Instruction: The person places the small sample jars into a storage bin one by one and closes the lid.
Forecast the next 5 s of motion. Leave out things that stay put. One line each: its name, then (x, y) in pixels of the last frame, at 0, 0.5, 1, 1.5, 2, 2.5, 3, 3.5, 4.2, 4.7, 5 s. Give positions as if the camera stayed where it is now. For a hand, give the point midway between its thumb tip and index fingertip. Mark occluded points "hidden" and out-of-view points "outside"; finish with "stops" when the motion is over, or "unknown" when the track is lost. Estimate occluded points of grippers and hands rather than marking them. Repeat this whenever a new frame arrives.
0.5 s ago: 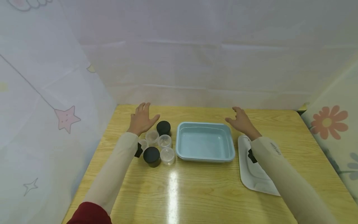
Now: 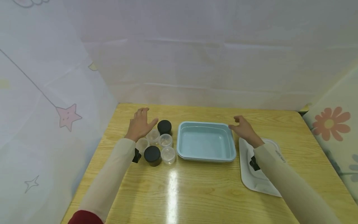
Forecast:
left hand: (156, 113) (154, 120) (154, 126) (156, 134) (157, 147) (157, 153) stops
right hand: (236, 121) (236, 127) (235, 132) (235, 134) (235, 135) (235, 135) (234, 134) stops

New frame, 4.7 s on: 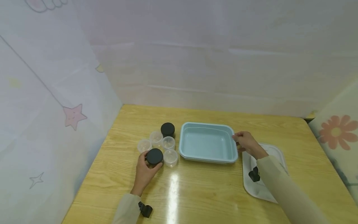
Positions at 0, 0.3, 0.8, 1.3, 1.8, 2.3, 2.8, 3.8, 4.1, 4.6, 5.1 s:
small black jar: (155, 157) (155, 157) (155, 156) (155, 157) (153, 157) (153, 155) (153, 151) (166, 141) (173, 138) (186, 134) (197, 133)
left hand: (158, 157) (159, 158) (159, 157) (159, 157) (158, 158) (157, 155) (158, 151) (170, 141) (178, 138) (190, 135) (203, 133)

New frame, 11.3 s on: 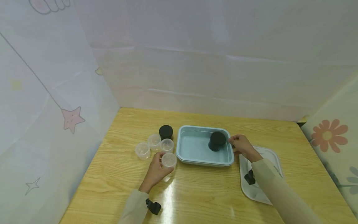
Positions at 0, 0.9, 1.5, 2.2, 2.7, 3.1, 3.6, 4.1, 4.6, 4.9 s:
small clear plastic jar: (169, 161) (166, 153) (169, 149) (179, 145) (197, 142) (204, 144) (210, 148) (213, 150) (216, 153) (217, 154)
left hand: (173, 161) (170, 153) (173, 149) (185, 144) (202, 142) (209, 144) (214, 149) (218, 152) (220, 154) (221, 155)

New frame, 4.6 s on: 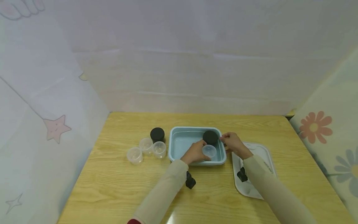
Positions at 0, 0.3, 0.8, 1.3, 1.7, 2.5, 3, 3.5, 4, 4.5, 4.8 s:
left hand: (213, 153) (214, 154) (213, 155) (211, 154) (207, 149) (190, 141) (180, 141) (156, 142) (142, 145) (138, 151) (139, 153)

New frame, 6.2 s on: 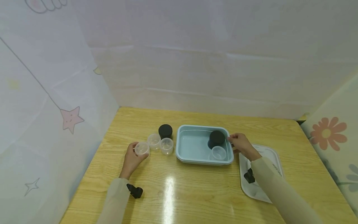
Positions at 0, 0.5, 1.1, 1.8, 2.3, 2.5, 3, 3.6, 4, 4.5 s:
small clear plastic jar: (142, 150) (140, 149) (139, 144) (144, 137) (153, 132) (159, 130) (169, 128) (183, 128) (190, 130) (197, 134)
left hand: (145, 149) (145, 148) (143, 143) (148, 135) (158, 130) (163, 129) (173, 126) (187, 127) (195, 129) (202, 134)

